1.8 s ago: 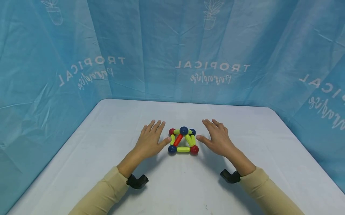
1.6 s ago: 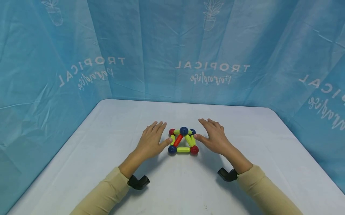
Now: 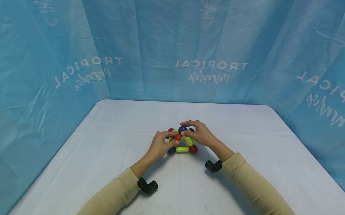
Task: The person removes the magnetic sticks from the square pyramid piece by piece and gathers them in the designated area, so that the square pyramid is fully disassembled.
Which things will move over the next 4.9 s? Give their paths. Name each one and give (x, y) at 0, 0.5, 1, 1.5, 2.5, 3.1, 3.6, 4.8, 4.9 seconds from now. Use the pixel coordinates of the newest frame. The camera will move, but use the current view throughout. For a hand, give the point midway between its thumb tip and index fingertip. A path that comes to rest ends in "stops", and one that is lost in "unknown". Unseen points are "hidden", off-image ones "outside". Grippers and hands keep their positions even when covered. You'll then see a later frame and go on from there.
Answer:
red magnetic stick: (177, 139) (177, 138) (177, 139) (175, 140) (176, 144) (185, 148) stops
left hand: (174, 139) (175, 140) (175, 140) (173, 141) (173, 146) (182, 149) (169, 137) stops

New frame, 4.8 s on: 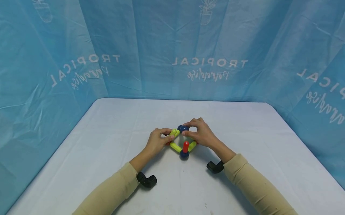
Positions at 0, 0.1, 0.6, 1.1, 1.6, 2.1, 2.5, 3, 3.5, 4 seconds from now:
blue magnetic ball: (184, 130) (184, 130) (185, 130) (187, 126) (187, 123) stops
yellow-green magnetic stick: (173, 133) (172, 134) (166, 134) (172, 141) (175, 146) stops
red magnetic stick: (186, 146) (186, 146) (187, 147) (196, 145) (199, 145) stops
left hand: (171, 134) (170, 134) (164, 136) (169, 143) (174, 148) (166, 134) (174, 128) (179, 129) (179, 129) (173, 129)
right hand: (178, 129) (179, 130) (179, 129) (181, 125) (182, 122) stops

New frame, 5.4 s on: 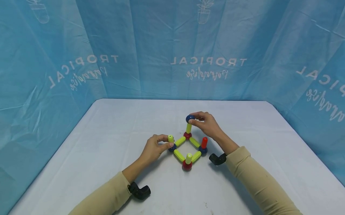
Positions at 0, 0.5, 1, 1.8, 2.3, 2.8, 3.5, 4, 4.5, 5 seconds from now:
magnetic stick-and-ball frame: (188, 150) (187, 150) (188, 149) (186, 150) (184, 152) (167, 148) (164, 146) stops
blue magnetic ball: (190, 119) (189, 120) (197, 117) (203, 128) (202, 130) (196, 136) stops
yellow-green magnetic stick: (189, 128) (188, 128) (193, 126) (196, 132) (194, 134) (185, 136) stops
yellow-green magnetic stick: (171, 140) (171, 141) (171, 141) (171, 141) (168, 143) (154, 132) (151, 131) stops
yellow-green magnetic stick: (189, 158) (188, 159) (188, 159) (188, 159) (185, 162) (157, 153) (152, 152) stops
red magnetic stick: (204, 143) (204, 143) (204, 143) (204, 143) (202, 145) (181, 147) (174, 149) stops
left hand: (169, 142) (169, 130) (175, 127) (176, 127) (167, 148) (154, 138) (157, 119) (176, 125) (178, 133) (179, 135)
right hand: (185, 119) (185, 120) (192, 116) (199, 128) (199, 130) (193, 135) (191, 133) stops

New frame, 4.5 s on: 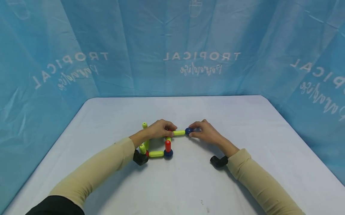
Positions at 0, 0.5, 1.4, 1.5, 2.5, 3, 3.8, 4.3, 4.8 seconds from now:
magnetic stick-and-ball frame: (157, 145) (156, 145) (152, 148) (152, 149) (154, 150) (155, 151) (152, 153) (150, 153) (149, 155)
blue magnetic ball: (189, 131) (189, 132) (193, 132) (193, 132) (186, 112) stops
yellow-green magnetic stick: (179, 133) (179, 134) (174, 136) (174, 136) (176, 138) (177, 139) (174, 140) stops
right hand: (186, 131) (184, 131) (188, 132) (189, 131) (182, 111) (184, 115) (172, 139) stops

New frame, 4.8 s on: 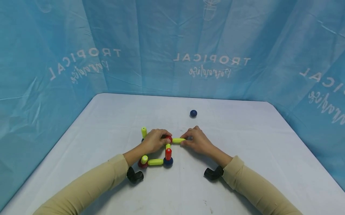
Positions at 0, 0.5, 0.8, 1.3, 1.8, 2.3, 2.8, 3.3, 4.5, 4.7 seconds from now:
magnetic stick-and-ball frame: (156, 152) (155, 155) (158, 155) (158, 156) (161, 155) (177, 155) (177, 154) (177, 154) (190, 158) (190, 158)
yellow-green magnetic stick: (179, 141) (179, 122) (168, 113) stops
yellow-green magnetic stick: (144, 133) (144, 133) (144, 133) (144, 133) (144, 133) (166, 134) (166, 135) (166, 135) (168, 144) (168, 145)
yellow-green magnetic stick: (144, 159) (144, 159) (144, 159) (144, 159) (144, 159) (167, 162) (167, 163) (167, 163) (182, 166) (181, 166)
red magnetic stick: (168, 154) (168, 154) (168, 154) (168, 154) (168, 154) (191, 158) (191, 158) (191, 158) (206, 162) (205, 163)
left hand: (168, 138) (167, 139) (169, 141) (170, 141) (173, 140) (188, 137) (161, 126) (162, 131) (162, 144) (162, 144)
right hand: (177, 141) (177, 123) (166, 114) (164, 113) (176, 113) (198, 129) (182, 138) (171, 143) (181, 144) (174, 143)

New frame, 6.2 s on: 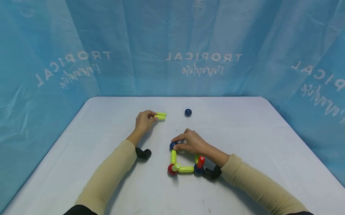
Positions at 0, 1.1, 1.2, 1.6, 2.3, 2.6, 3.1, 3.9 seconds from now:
magnetic stick-and-ball frame: (185, 158) (192, 162) (192, 164) (192, 166) (190, 165) stops
yellow-green magnetic stick: (176, 167) (175, 158) (174, 155) (174, 150) (174, 150) (172, 149) (172, 149) (165, 151)
red magnetic stick: (201, 162) (194, 174) (189, 175) (179, 173) stops
left hand: (154, 116) (145, 124) (145, 126) (147, 134) (160, 144) (169, 147) (170, 148) (158, 150)
right hand: (169, 145) (187, 145) (191, 146) (191, 148) (173, 152) (172, 152) (172, 152) (174, 149)

